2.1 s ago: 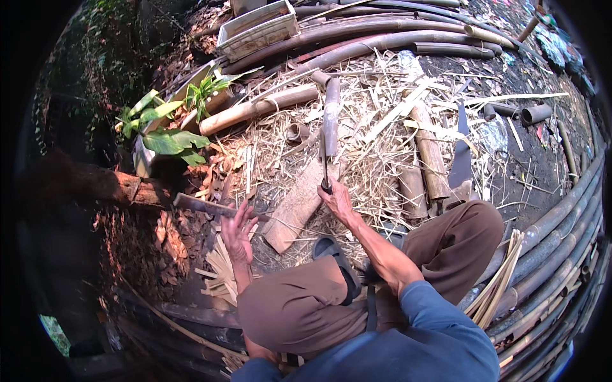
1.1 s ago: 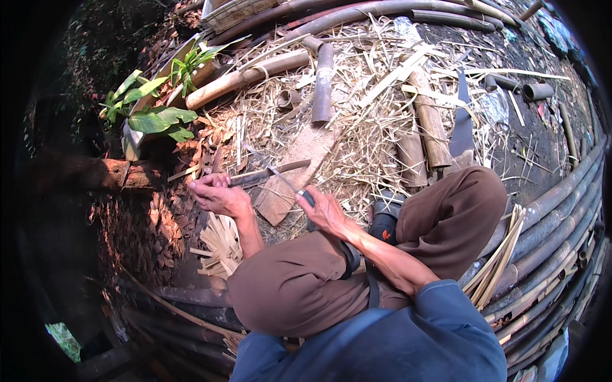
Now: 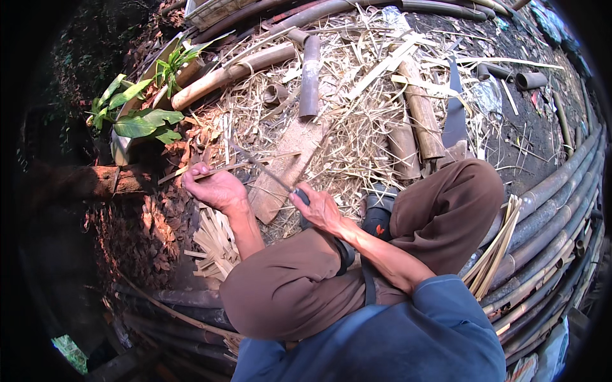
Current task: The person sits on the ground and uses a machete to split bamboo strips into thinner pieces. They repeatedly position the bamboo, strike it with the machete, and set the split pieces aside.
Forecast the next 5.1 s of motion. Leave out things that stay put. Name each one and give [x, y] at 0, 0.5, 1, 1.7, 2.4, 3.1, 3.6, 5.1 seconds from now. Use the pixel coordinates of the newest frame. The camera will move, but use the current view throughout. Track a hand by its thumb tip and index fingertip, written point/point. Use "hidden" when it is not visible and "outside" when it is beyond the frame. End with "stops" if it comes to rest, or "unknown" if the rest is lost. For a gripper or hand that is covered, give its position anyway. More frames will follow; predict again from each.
machete with black handle: [271, 174] [310, 164] [318, 174] [317, 173] [318, 175] [307, 174] [320, 176] [286, 181]
flat bamboo strip: [249, 163] [253, 154] [246, 176] [249, 176] [248, 182] [245, 185] [229, 176] [240, 176]
left hand: [187, 172]/[198, 175] [185, 147]/[197, 150] [178, 183]/[201, 187] [189, 179]/[206, 179] [255, 177]/[258, 173] [257, 177]/[254, 171] [229, 170]/[223, 158] [189, 183]/[210, 186]
right hand: [300, 192]/[306, 192] [322, 179]/[328, 179] [330, 189]/[336, 188] [330, 193]/[338, 192] [325, 198]/[333, 198] [327, 193]/[335, 193] [332, 194]/[339, 194] [310, 199]/[320, 203]

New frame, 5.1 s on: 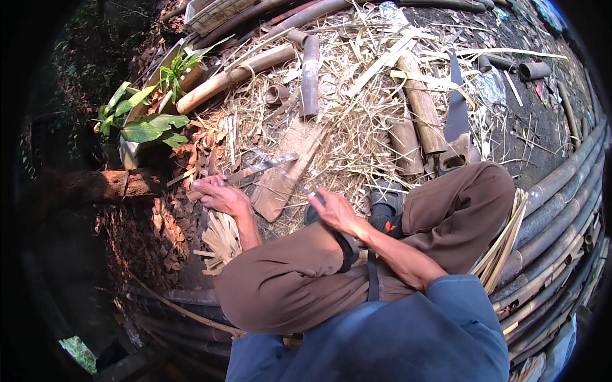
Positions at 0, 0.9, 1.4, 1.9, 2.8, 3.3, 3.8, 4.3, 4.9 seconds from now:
machete with black handle: [291, 179] [312, 173] [304, 168] [297, 169] [303, 171] [322, 171] [292, 178] [327, 167] [320, 169]
flat bamboo strip: [244, 174] [250, 175] [252, 170] [249, 171] [247, 174] [244, 162] [257, 174] [244, 149] [239, 164]
left hand: [194, 182]/[215, 184] [198, 183]/[217, 185] [202, 182]/[222, 184] [200, 182]/[220, 183] [200, 184]/[222, 185] [189, 176]/[197, 164] [187, 185]/[214, 189] [258, 153]/[249, 148] [235, 157]/[245, 156]
right hand: [314, 196]/[325, 200] [324, 191]/[329, 189] [322, 189]/[326, 188] [321, 189]/[326, 188] [325, 191]/[333, 193] [335, 190]/[342, 195] [321, 196]/[329, 197] [337, 187]/[344, 199] [334, 188]/[339, 198]

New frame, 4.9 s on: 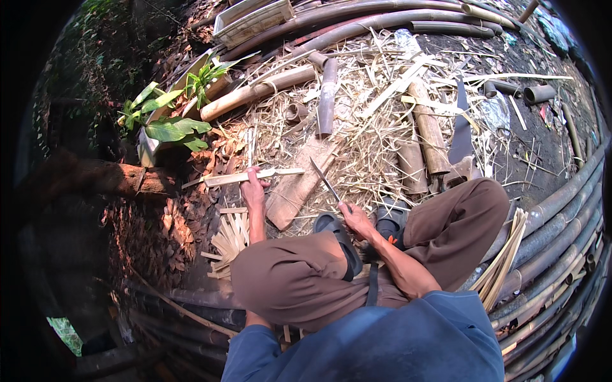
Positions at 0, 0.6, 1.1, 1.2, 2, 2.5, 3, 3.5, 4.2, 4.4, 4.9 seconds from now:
machete with black handle: [328, 185] [262, 190] [298, 183] [294, 179] [298, 178] [285, 186] [268, 187] [299, 180] [274, 187] [277, 196] [322, 190]
flat bamboo strip: [253, 175] [267, 181] [276, 185] [272, 183] [272, 182] [268, 185] [273, 181] [274, 182] [269, 179] [266, 183] [268, 187]
left hand: [251, 167]/[259, 168] [215, 177]/[226, 177] [235, 180]/[236, 179] [232, 182]/[233, 180] [234, 179]/[229, 177] [231, 186]/[225, 184] [222, 182]/[229, 179] [226, 184]/[233, 182] [217, 184]/[226, 186] [210, 189]/[220, 190] [214, 187]/[224, 187]
right hand: [340, 203]/[344, 214] [295, 212]/[303, 210] [314, 203]/[323, 206] [308, 201]/[314, 207] [311, 200]/[314, 208] [314, 202]/[320, 207] [301, 204]/[308, 205] [316, 199]/[323, 202] [304, 209]/[312, 208] [302, 211]/[310, 211] [334, 207]/[341, 209]

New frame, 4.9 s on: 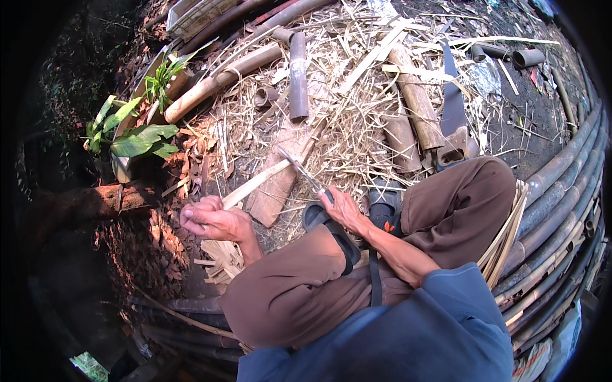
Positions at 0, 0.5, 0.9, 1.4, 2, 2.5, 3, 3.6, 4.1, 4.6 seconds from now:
machete with black handle: [306, 175] [316, 170] [319, 167] [327, 162] [283, 144] [260, 144] [262, 149] [249, 142] [264, 151] [274, 146]
flat bamboo strip: [244, 190] [268, 194] [229, 160] [238, 161] [238, 162] [264, 152] [269, 152] [251, 167] [254, 163] [261, 156]
left hand: [184, 203]/[195, 199] [257, 182]/[273, 175] [232, 157]/[226, 154] [234, 156]/[233, 151] [212, 157]/[228, 142] [253, 148]/[275, 152] [256, 151]/[279, 153] [147, 177]/[167, 142] [233, 48]/[233, 52] [229, 84]/[232, 77]
right hand: [322, 192]/[330, 192] [335, 189]/[340, 191] [334, 185]/[340, 194] [338, 184]/[345, 187] [318, 184]/[319, 167] [309, 187]/[301, 162] [309, 189]/[298, 169] [303, 191]/[291, 162] [300, 180]/[288, 156] [292, 167]/[287, 142]

